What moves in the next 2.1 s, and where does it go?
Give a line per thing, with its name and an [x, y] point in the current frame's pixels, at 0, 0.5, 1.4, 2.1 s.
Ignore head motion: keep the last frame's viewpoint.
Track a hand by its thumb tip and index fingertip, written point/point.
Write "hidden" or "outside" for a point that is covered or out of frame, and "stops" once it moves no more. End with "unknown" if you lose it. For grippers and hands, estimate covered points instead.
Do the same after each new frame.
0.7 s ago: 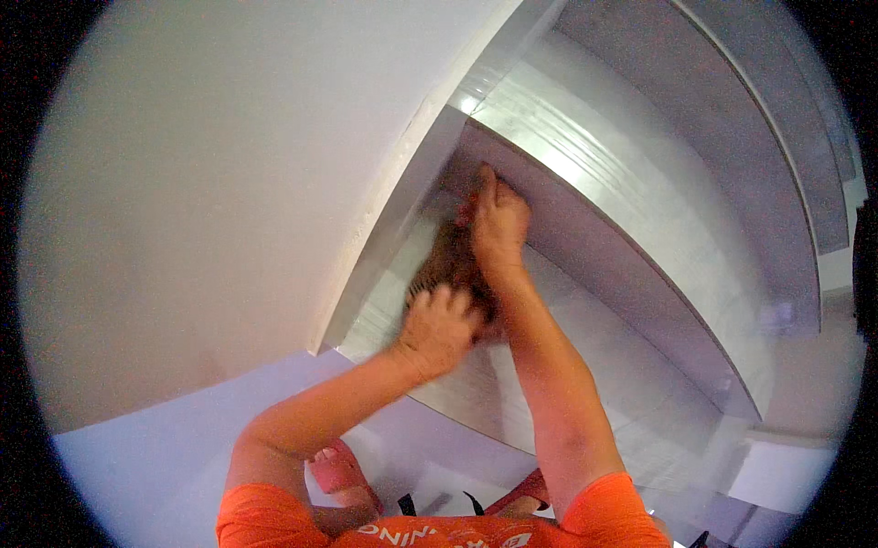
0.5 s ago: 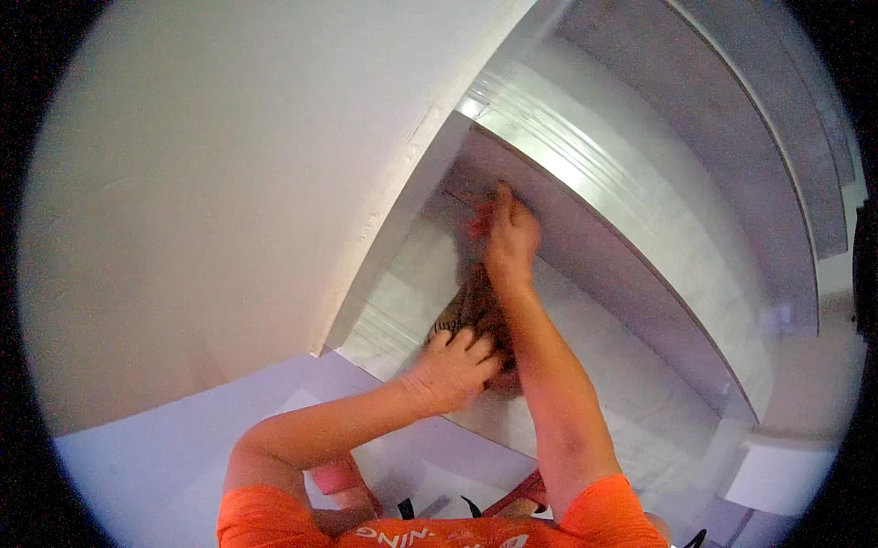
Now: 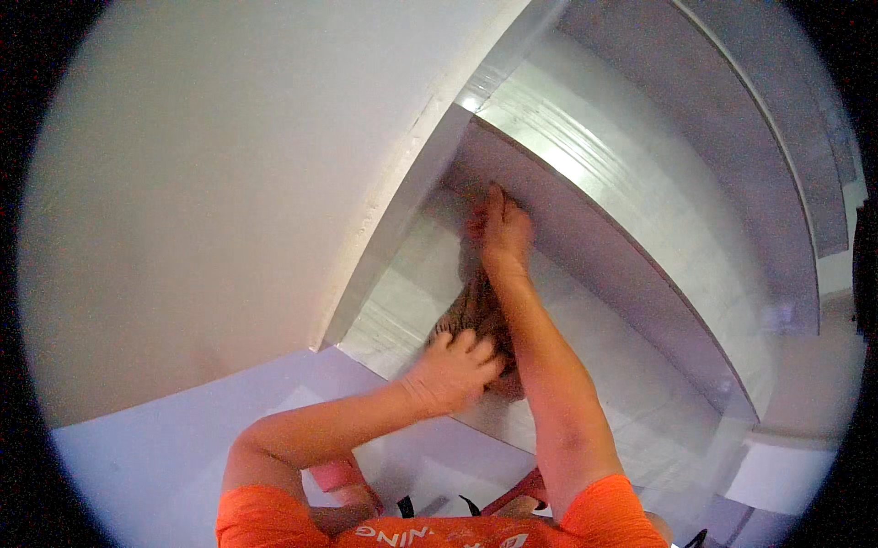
brown cleaning cloth: [475, 304] [472, 236] [468, 224] [479, 272]
left hand: [473, 371]/[491, 352] [453, 253]/[447, 218] [472, 206]/[464, 188] [478, 243]/[473, 222]
right hand: [492, 184]/[483, 207] [520, 216]/[517, 204] [488, 218]/[485, 194] [502, 260]/[498, 240]

